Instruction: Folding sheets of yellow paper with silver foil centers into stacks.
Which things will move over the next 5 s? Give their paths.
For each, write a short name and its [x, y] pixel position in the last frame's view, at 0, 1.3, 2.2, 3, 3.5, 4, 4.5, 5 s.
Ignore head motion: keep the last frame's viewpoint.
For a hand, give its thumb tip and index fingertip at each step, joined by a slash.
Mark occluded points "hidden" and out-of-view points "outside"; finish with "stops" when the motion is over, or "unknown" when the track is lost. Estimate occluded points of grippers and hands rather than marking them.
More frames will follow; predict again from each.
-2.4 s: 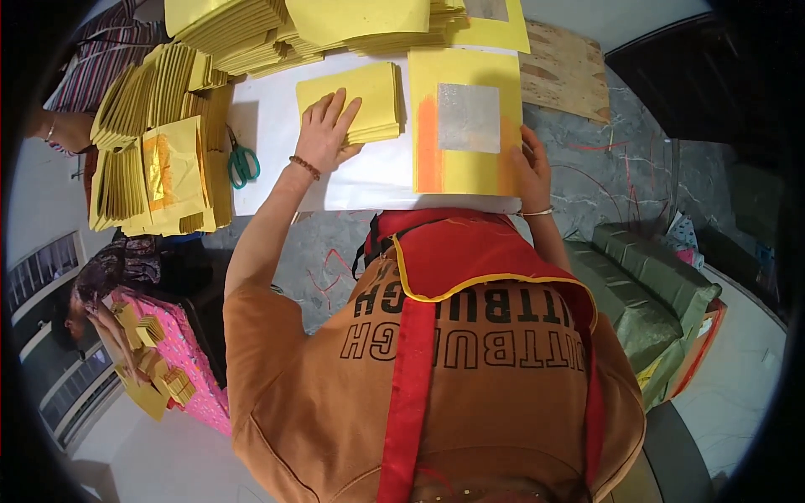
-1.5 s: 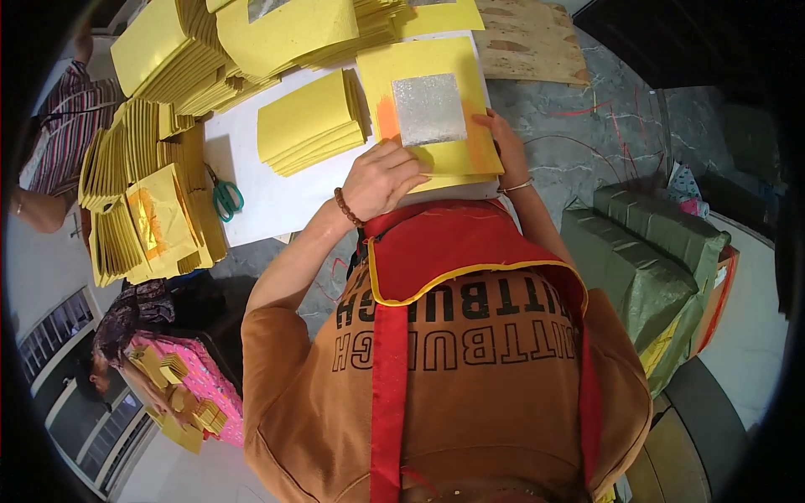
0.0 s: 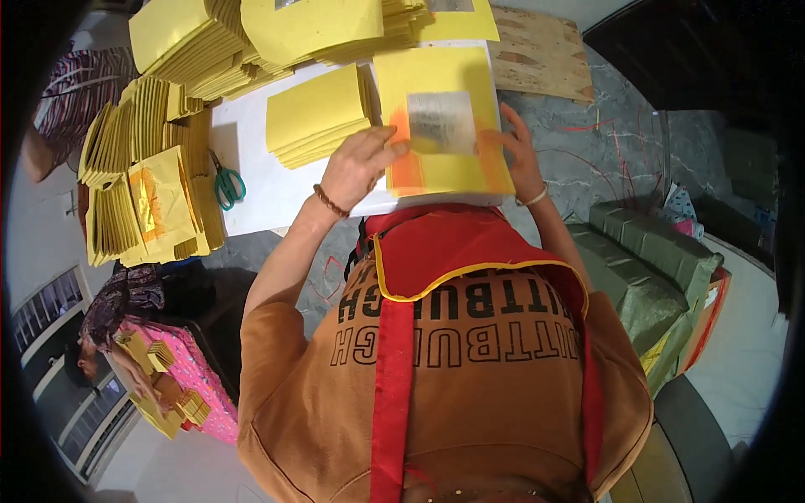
yellow paper sheet with silver foil: [441, 126] [433, 123] [433, 122] [320, 108] [319, 107] [310, 103] stops
left hand: [383, 161]/[402, 144] [429, 163]/[428, 128] [435, 153]/[448, 122] [321, 144]/[325, 111] [322, 147]/[317, 100] [435, 200]/[444, 154] [432, 187]/[435, 162] [426, 162]/[423, 161]
right hand: [484, 152]/[485, 133] [472, 134]/[482, 110] [495, 137]/[499, 123] [497, 136]/[495, 126] [488, 136]/[491, 115] [511, 127]/[491, 103] [518, 128]/[482, 113] [502, 129]/[474, 129]

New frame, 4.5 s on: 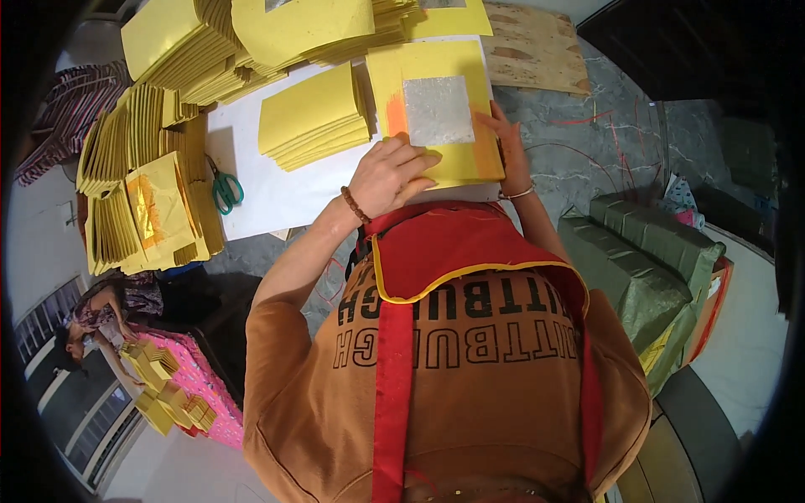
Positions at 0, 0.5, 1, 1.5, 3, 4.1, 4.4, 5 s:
yellow paper sheet with silver foil: [435, 112] [434, 108] [433, 109] [435, 108] [428, 122] [430, 123] [429, 120] [310, 94]
left hand: [430, 184]/[432, 160] [423, 159]/[420, 159] [418, 153]/[418, 155] [415, 162]/[418, 142] [383, 141]/[374, 118] [431, 185]/[431, 139] [428, 158]/[442, 123] [300, 123]/[308, 88]
right hand: [515, 122]/[478, 109] [499, 124]/[470, 125] [501, 131]/[475, 122] [479, 140]/[476, 124] [467, 124]/[474, 107] [486, 136]/[492, 118] [494, 130]/[493, 116] [494, 128]/[492, 116]

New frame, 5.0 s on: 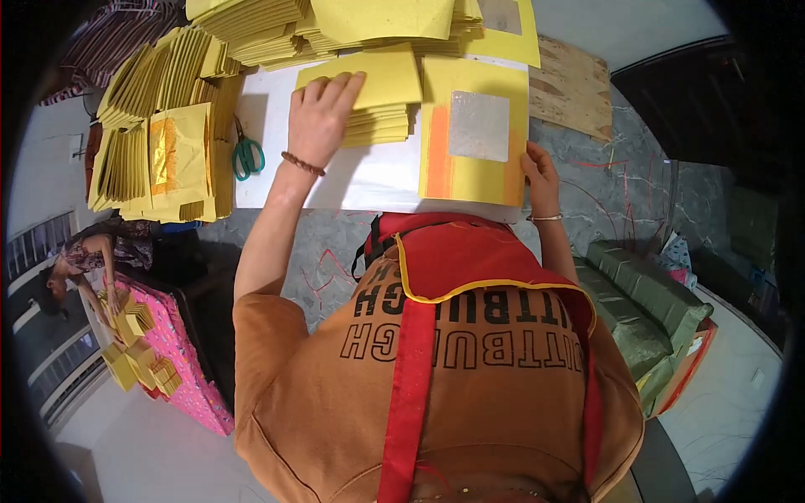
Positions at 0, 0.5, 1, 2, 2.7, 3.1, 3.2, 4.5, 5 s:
left hand: [345, 106]/[363, 74] [366, 140]/[370, 104] [384, 133]/[385, 93] [447, 190]/[444, 155] [448, 198]/[465, 166] [450, 180]/[452, 175] [449, 181]/[452, 174] unknown
right hand: [523, 155]/[523, 143] [521, 153]/[527, 138] [536, 149]/[531, 131] [547, 158]/[524, 141] [533, 169]/[506, 155] [540, 164]/[508, 156] [540, 163]/[508, 155] [540, 169]/[526, 138] [537, 168]/[525, 139]

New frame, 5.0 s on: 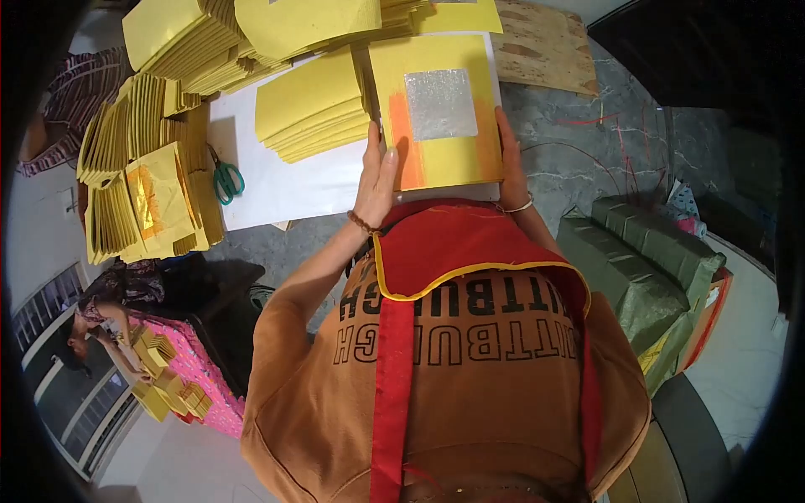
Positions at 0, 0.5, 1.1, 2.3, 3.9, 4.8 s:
left hand: [390, 149]/[375, 126] [427, 79]/[431, 55] [431, 54]/[426, 40] [374, 149]/[369, 130] [423, 191]/[434, 158] [426, 164]/[424, 160]
right hand: [513, 140]/[498, 111] [457, 192]/[464, 143] [450, 190]/[455, 141] [512, 87]/[488, 72] [500, 136]/[476, 119] [521, 128]/[480, 137]

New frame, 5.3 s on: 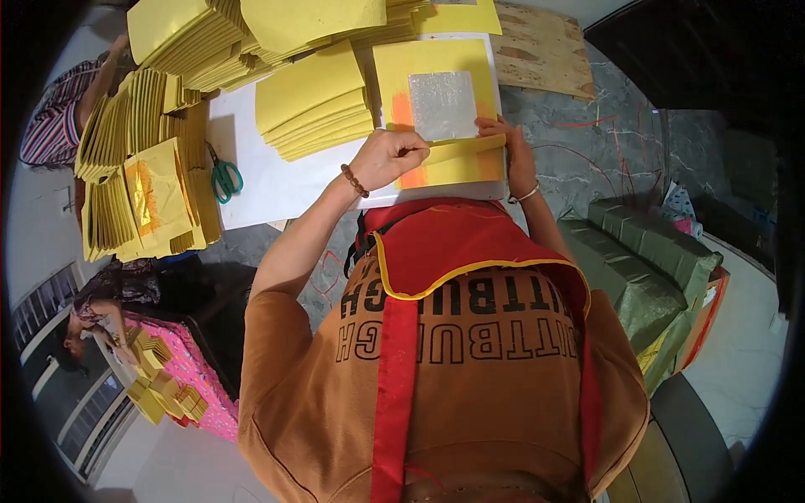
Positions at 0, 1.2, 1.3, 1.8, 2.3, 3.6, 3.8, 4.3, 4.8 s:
yellow paper sheet with silver foil: [439, 106] [449, 143] [449, 143] [445, 125] [441, 123] [442, 123] [444, 121] [303, 86] [320, 102]
left hand: [421, 155]/[421, 155] [390, 175]/[417, 163] [395, 181]/[411, 170] [402, 131]/[392, 138] [399, 123]/[392, 127] [439, 159]/[448, 122] [434, 149]/[451, 116] [289, 110]/[297, 78] [297, 117]/[265, 104]
right hand: [520, 126]/[480, 135] [485, 169]/[480, 155] [482, 184]/[476, 170] [481, 136]/[488, 113] [480, 130]/[487, 109] [492, 143]/[498, 123] [502, 134]/[501, 118] [448, 98]/[437, 80] [348, 90]/[363, 64]

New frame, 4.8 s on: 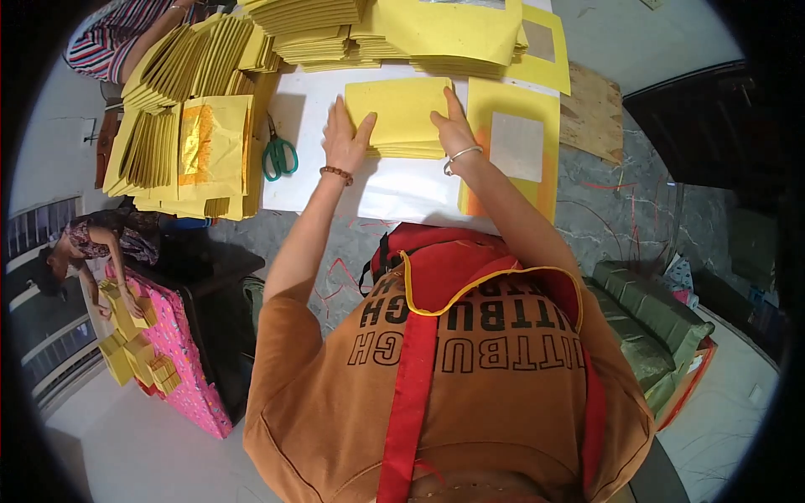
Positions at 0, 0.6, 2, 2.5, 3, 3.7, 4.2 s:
stack of folded yellow papers: [399, 119] [400, 120] [384, 157] [378, 123] [360, 123] [367, 133] [381, 144]
left hand: [374, 118]/[344, 96] [369, 111]/[362, 120] [358, 170]/[361, 133] [351, 154]/[330, 108] [346, 163]/[327, 116] [363, 170]/[345, 122] [369, 194]/[354, 122]
right hand: [429, 108]/[444, 88] [434, 115]/[447, 96] [392, 189]/[433, 141] [398, 159]/[409, 137] [444, 110]/[432, 86] [417, 128]/[406, 107] [373, 189]/[407, 126]

